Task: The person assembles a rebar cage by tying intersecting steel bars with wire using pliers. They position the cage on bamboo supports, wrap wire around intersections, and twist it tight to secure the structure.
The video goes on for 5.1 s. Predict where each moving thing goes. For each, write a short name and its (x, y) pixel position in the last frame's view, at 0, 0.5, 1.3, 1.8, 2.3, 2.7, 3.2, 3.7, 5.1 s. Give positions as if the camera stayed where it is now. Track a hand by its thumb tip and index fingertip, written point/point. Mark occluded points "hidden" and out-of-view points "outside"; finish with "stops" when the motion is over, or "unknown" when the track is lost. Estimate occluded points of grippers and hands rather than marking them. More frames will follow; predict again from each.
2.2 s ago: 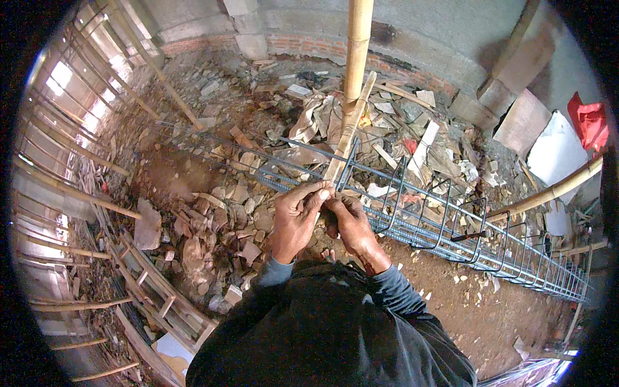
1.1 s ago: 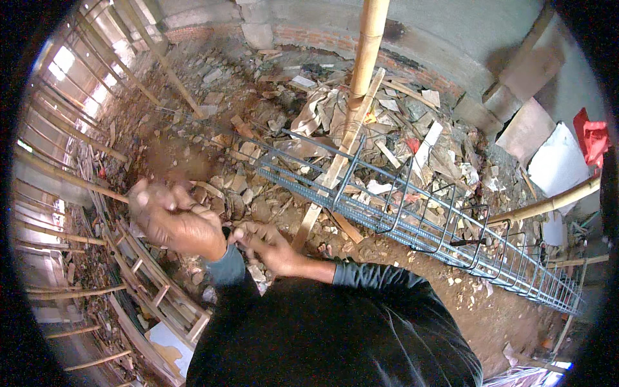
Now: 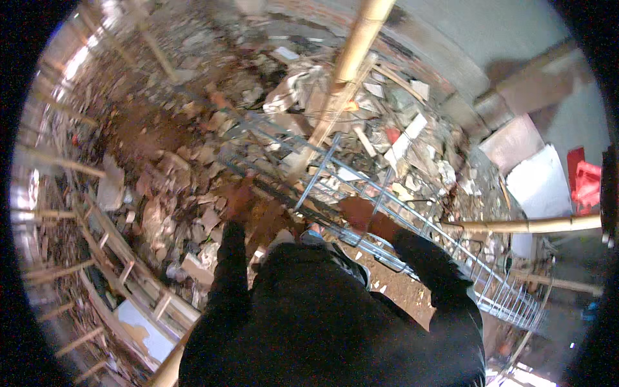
dark steel pliers: (438, 259) (438, 259) (438, 259) (438, 265) (463, 271) (493, 238) (437, 202) (445, 229) (371, 218)
long steel rebar cage: (392, 223) (419, 235) (414, 241) (411, 240) (413, 234) (391, 224) (384, 219) (385, 225) (392, 222)
left hand: (250, 182)/(242, 178) (238, 176)/(243, 181) (240, 178)/(244, 177) (238, 179)/(245, 179) (245, 178)/(251, 182) (251, 185)/(251, 188) (266, 180)/(262, 171) (268, 175)/(271, 168) (279, 202)/(276, 199)
right hand: (342, 217)/(341, 211) (322, 216)/(325, 213) (375, 235)/(379, 227) (438, 266)/(447, 265) (474, 280)/(476, 276) (517, 267)/(516, 254) (492, 210)/(484, 195) (493, 242)/(489, 230) (370, 227)/(371, 208)

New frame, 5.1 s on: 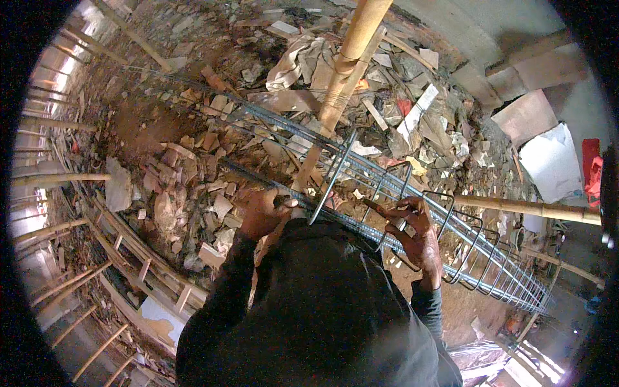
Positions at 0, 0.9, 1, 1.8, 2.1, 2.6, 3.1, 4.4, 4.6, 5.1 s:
thin piece of tie wire: hidden (410, 167) (409, 166) (416, 168) (405, 166) (401, 166) (396, 167) (395, 165) (371, 168) (277, 186)
long steel rebar cage: (411, 223) (387, 223) (389, 220) (397, 213) (392, 210) (390, 212) (391, 210) (399, 217) stops
left hand: (291, 202)/(288, 197) (253, 153)/(256, 154) (261, 150)/(262, 152) (269, 111)/(273, 114) (270, 112)/(272, 114) (270, 114)/(272, 115) (272, 113)/(278, 117) (248, 128)/(258, 130) (253, 119)/(261, 125) (239, 126)/(245, 123)
right hand: (388, 229)/(390, 211) (424, 189)/(428, 164) (421, 182)/(426, 157) (434, 182)/(436, 167) (425, 181)/(426, 167) (419, 175)/(419, 160) (407, 166)/(407, 153) (405, 182)/(408, 165) (384, 184)/(386, 162) (296, 209)/(290, 188)

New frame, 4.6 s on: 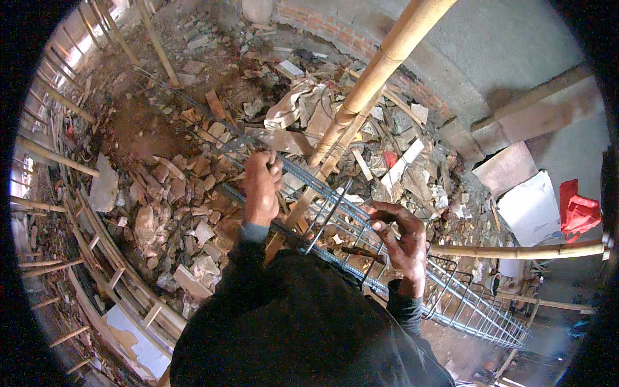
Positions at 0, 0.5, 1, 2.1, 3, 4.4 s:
thin piece of tie wire: (364, 211) (282, 217) (248, 187) (273, 185) (283, 181) (333, 157)
left hand: (265, 154)/(271, 161) (245, 158)/(250, 156) (225, 168)/(221, 156) (265, 187)/(263, 174) (285, 188)/(280, 173) (290, 161)/(305, 146)
right hand: (374, 225)/(376, 207) (297, 239)/(293, 220) (258, 204)/(257, 185) (279, 186)/(272, 183) (294, 184)/(288, 184) (369, 184)/(364, 166)

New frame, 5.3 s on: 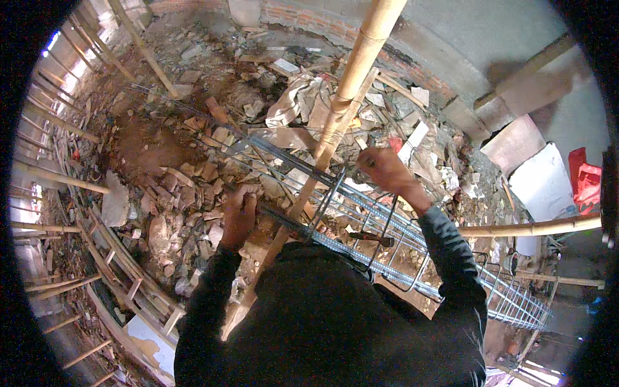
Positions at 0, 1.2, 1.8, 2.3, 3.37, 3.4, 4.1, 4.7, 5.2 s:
thin piece of tie wire: (354, 166) (350, 175) (352, 171) (353, 170) (351, 175) (350, 174) (352, 175) (352, 174) (336, 158)
left hand: (254, 196)/(254, 189) (286, 215)/(285, 211) (288, 211)/(290, 215) (292, 213)/(294, 217) (321, 183)/(325, 182) (323, 181)/(327, 180) (330, 166)/(331, 170) (331, 163)/(335, 166) (332, 164)/(337, 166)
right hand: (360, 166)/(362, 163) (353, 198)/(357, 191) (355, 194)/(358, 184) (356, 184)/(361, 180) (363, 189)/(367, 182) (363, 189)/(367, 182) (364, 186)/(368, 179) (367, 189)/(372, 179) (340, 160)/(331, 154)

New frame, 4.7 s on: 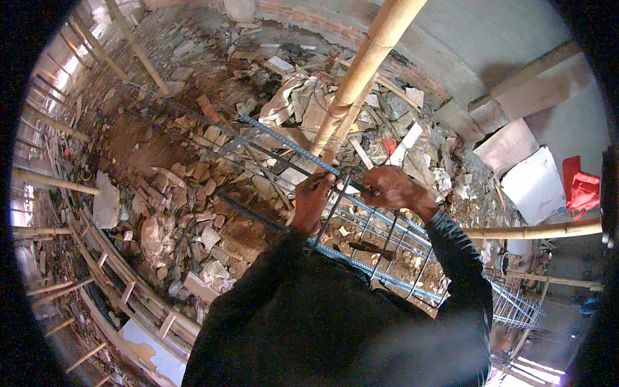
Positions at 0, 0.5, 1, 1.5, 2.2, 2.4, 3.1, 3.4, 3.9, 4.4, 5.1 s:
thin piece of tie wire: (352, 184) (337, 169) (351, 163) (353, 164) (352, 184) (351, 185) (344, 182) (344, 179) (346, 179) (346, 177) (347, 174)
left hand: (331, 174)/(335, 175) (332, 176)/(337, 177) (336, 178)/(333, 178) (344, 188)/(336, 179) (344, 184)/(338, 180) (345, 185)/(339, 182) (344, 175)/(337, 178) stops
right hand: (367, 199)/(371, 189) (341, 171)/(332, 165) (360, 156)/(360, 155) (364, 158)/(365, 154) (368, 210)/(368, 202) (362, 210)/(359, 203) (351, 202)/(348, 194) (350, 192)/(344, 178) (342, 190)/(353, 159) (351, 181)/(345, 187) (352, 179)/(352, 175)

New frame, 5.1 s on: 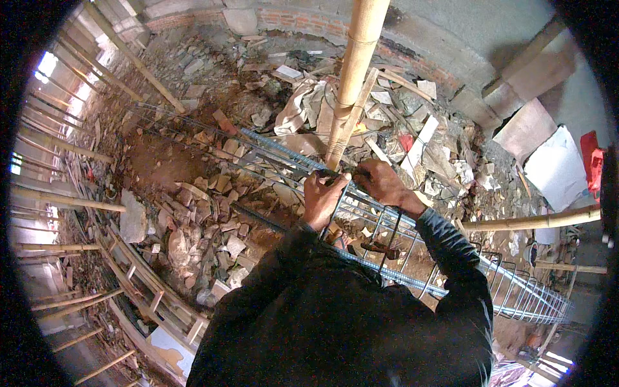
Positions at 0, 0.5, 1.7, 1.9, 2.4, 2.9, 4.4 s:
left hand: (346, 175)/(340, 177) (345, 172)/(337, 175) (338, 191)/(340, 181) (327, 196)/(332, 181) (389, 149)/(388, 144) (377, 127)/(392, 108) (331, 170)/(337, 169)
right hand: (358, 179)/(358, 176) (357, 191)/(354, 184) (357, 182)/(355, 173) (370, 188)/(362, 170) (364, 188)/(358, 180) (360, 183)/(357, 173) (390, 259)/(395, 242)

